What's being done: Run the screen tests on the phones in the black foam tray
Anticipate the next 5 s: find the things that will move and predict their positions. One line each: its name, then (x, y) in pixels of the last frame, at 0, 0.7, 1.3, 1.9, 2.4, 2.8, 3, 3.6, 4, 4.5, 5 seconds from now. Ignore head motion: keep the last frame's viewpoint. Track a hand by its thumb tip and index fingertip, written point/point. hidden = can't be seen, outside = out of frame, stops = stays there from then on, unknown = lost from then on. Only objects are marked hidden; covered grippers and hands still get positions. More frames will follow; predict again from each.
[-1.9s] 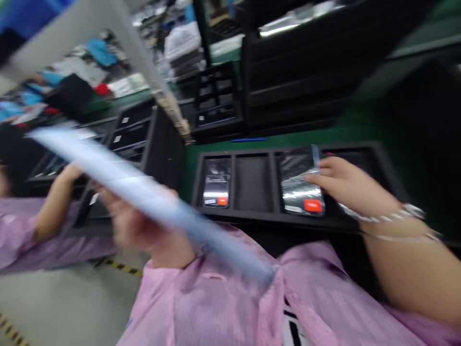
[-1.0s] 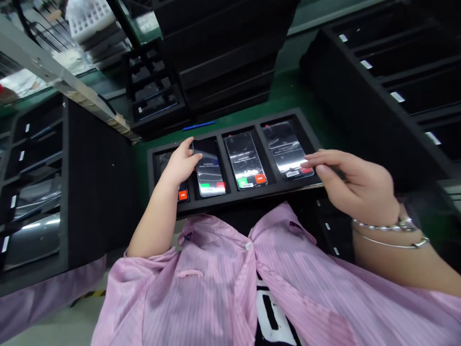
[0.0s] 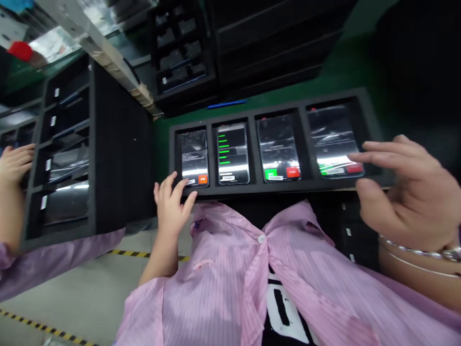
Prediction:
left hand: (194, 192)/(188, 181) (195, 192)/(185, 179) (194, 194)/(181, 182) (192, 197)/(177, 185) (192, 195)/(186, 184) (192, 195)/(180, 182) (192, 195)/(185, 184) (234, 191)/(222, 169) (230, 159)/(218, 142) (229, 168)/(217, 148) (204, 167)/(187, 144)
right hand: (347, 182)/(356, 159) (351, 181)/(355, 169) (303, 180)/(301, 174) (292, 183)/(300, 167) (293, 183)/(305, 162) (293, 183)/(303, 163) (293, 184)/(301, 165) (288, 177)/(295, 161) (277, 158)/(291, 138) (261, 181)/(268, 154) (290, 175)/(299, 152)

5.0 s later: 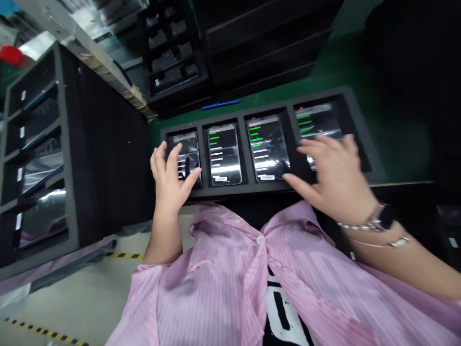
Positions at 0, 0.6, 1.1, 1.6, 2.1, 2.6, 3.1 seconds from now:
left hand: (200, 169)/(181, 145) (188, 147)/(175, 134) (200, 109)/(198, 116) (191, 108)/(192, 105) (243, 100)/(241, 94) (220, 114)/(219, 100) (224, 177)/(213, 158)
right hand: (285, 174)/(294, 150) (312, 124)/(323, 100) (268, 90)/(283, 102) (311, 78)/(291, 80) (329, 158)/(324, 144) (328, 171)/(321, 158) (266, 189)/(264, 161)

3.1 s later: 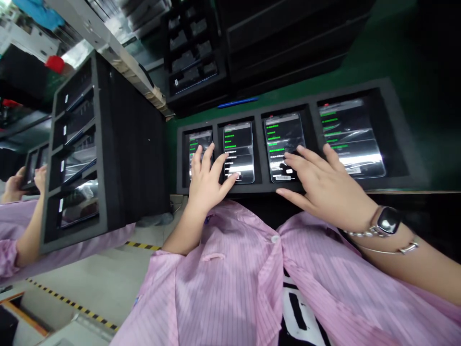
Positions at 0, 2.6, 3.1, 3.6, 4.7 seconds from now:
black foam tray with four phone slots: (270, 147) (207, 194) (269, 153) (271, 140) (267, 144)
blue-edged smartphone: (238, 152) (234, 184) (245, 153) (236, 145) (241, 148)
blue-edged smartphone: (286, 147) hidden (305, 147) (295, 135) (289, 144)
left hand: (237, 175)/(226, 155) (153, 218)/(151, 175) (172, 194)/(170, 170) (178, 189)/(164, 161) (236, 188)/(228, 168)

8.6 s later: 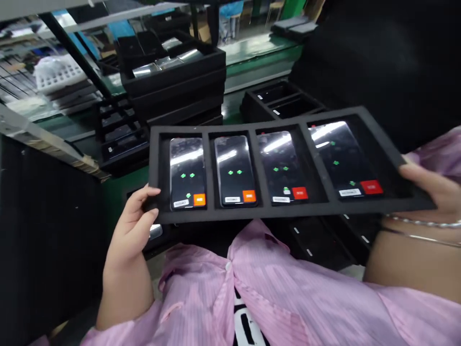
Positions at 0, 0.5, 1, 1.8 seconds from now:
black foam tray with four phone slots: (263, 168) (346, 108) (338, 108) (322, 108)
blue-edged smartphone: (235, 170) (328, 87) (320, 89) (306, 92)
blue-edged smartphone: (282, 167) (372, 129) (358, 123) (333, 112)
left hand: (160, 210)/(154, 192) (249, 186)/(228, 128) (182, 215)/(162, 188) (154, 202)/(142, 192)
right hand: (407, 170)/(414, 158) (432, 200)/(421, 199) unknown

